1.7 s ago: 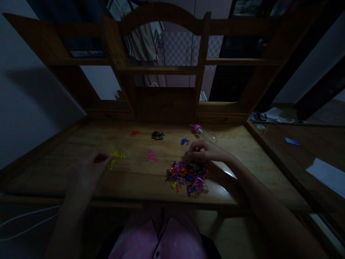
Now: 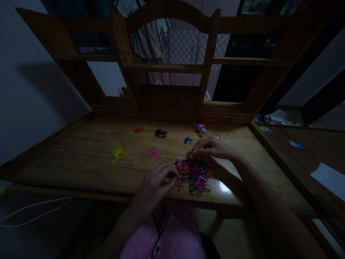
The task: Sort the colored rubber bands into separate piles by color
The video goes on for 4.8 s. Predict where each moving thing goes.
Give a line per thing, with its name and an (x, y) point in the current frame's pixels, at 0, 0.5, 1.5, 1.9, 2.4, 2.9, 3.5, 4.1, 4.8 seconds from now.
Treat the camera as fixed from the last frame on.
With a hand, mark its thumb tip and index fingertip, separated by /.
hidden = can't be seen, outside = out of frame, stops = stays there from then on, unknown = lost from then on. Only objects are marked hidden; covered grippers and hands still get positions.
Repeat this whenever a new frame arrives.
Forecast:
left hand: (175, 179)/(178, 179) (185, 180)/(189, 176) (186, 177)/(184, 178) (186, 177)/(187, 178) (186, 178)/(184, 179) (184, 176)/(183, 176) (183, 177)/(186, 177) (190, 181)/(192, 182) (182, 169)/(187, 164)
right hand: (196, 153)/(195, 156) (195, 147)/(194, 150) stops

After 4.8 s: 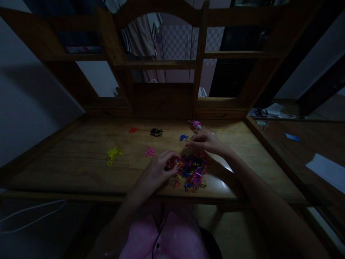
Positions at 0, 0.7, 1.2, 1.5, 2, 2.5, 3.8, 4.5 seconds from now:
small bunch of yellow rubber bands: hidden (171, 157) hidden hidden hidden (165, 157) (143, 149) hidden
left hand: (177, 166)/(181, 161) (176, 161)/(175, 158) (166, 154)/(172, 154) (180, 176)/(182, 175) (180, 170)/(180, 173) (170, 151)/(171, 152) (136, 148)/(142, 136) (122, 144)/(126, 138)
right hand: (188, 145)/(188, 147) (189, 145)/(189, 148) (189, 144)/(189, 148) (189, 145)/(189, 147) (189, 144)/(189, 147) (189, 144)/(188, 146) (193, 131)/(187, 132) (193, 132)/(190, 136)

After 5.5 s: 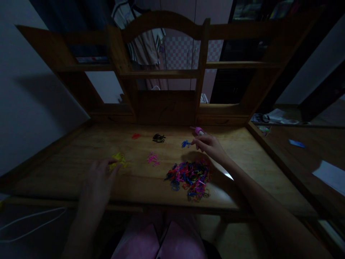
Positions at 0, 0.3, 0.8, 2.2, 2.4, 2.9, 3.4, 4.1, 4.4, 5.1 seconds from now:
right hand: (195, 140)/(192, 145) (196, 139)/(193, 144) (197, 139)/(194, 144) (197, 139)/(194, 144) (197, 139)/(194, 143) (197, 139)/(194, 144) (197, 139)/(194, 144) (195, 144)/(192, 147) (192, 158)/(187, 156) (190, 152)/(188, 153)

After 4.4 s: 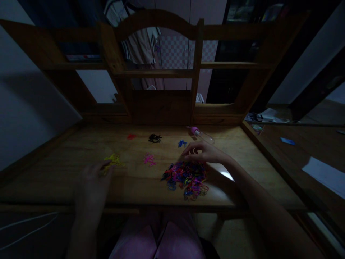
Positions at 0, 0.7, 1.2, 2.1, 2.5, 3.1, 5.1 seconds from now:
blue rubber band: hidden hidden hidden (175, 166) (176, 165) (181, 144) hidden
left hand: (116, 167)/(113, 163) (168, 187)/(175, 183) (167, 174)/(171, 175) (176, 166)/(176, 167) (175, 164)/(175, 165) (181, 140)/(182, 141) (171, 145)/(169, 151)
right hand: (187, 158)/(183, 156) (186, 152)/(184, 153) (186, 151)/(184, 153) (179, 171)/(176, 163) (180, 169)/(181, 166) (192, 137)/(192, 137) (152, 202)/(138, 195)

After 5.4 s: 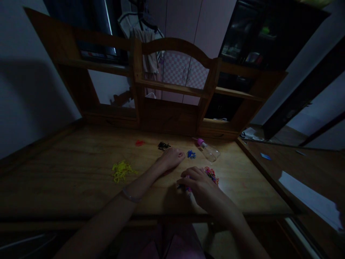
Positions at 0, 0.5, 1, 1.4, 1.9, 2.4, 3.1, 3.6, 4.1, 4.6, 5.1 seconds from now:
black rubber band: hidden hidden hidden hidden (201, 172) (204, 167) (202, 168) (199, 171) (193, 166) (187, 161) (181, 156)
left hand: (183, 155)/(180, 160) (184, 157)/(180, 162) (184, 157)/(180, 163) (187, 157)/(182, 163) (198, 173)/(198, 172) (197, 172)/(198, 172) (197, 170)/(198, 171) (197, 170)/(196, 170) (197, 171)/(195, 170) (189, 147)/(181, 161) (178, 143)/(175, 150)
right hand: (191, 185)/(179, 185) (188, 184)/(182, 184) (193, 183)/(193, 181) (199, 178)/(198, 177) (203, 174)/(201, 173) (208, 167)/(205, 166) (206, 169)/(203, 167) (204, 173)/(202, 171) (201, 173)/(198, 170) (196, 158)/(196, 157) (177, 139)/(178, 139)

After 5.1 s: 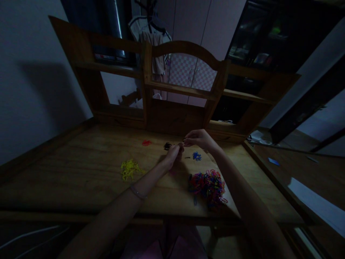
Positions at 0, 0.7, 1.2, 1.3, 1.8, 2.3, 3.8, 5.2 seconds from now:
black rubber band: (188, 158) (181, 153) (177, 150) (177, 149) hidden hidden hidden hidden
left hand: (184, 144)/(182, 151) (175, 136)/(174, 143) (167, 132)/(168, 140) unknown
right hand: (184, 140)/(185, 140) (189, 165)/(188, 164) (186, 157)/(185, 157) (181, 151)/(181, 151) (191, 149)/(190, 150) (196, 173)/(188, 174) (203, 173)/(201, 171) (203, 149)/(201, 150)

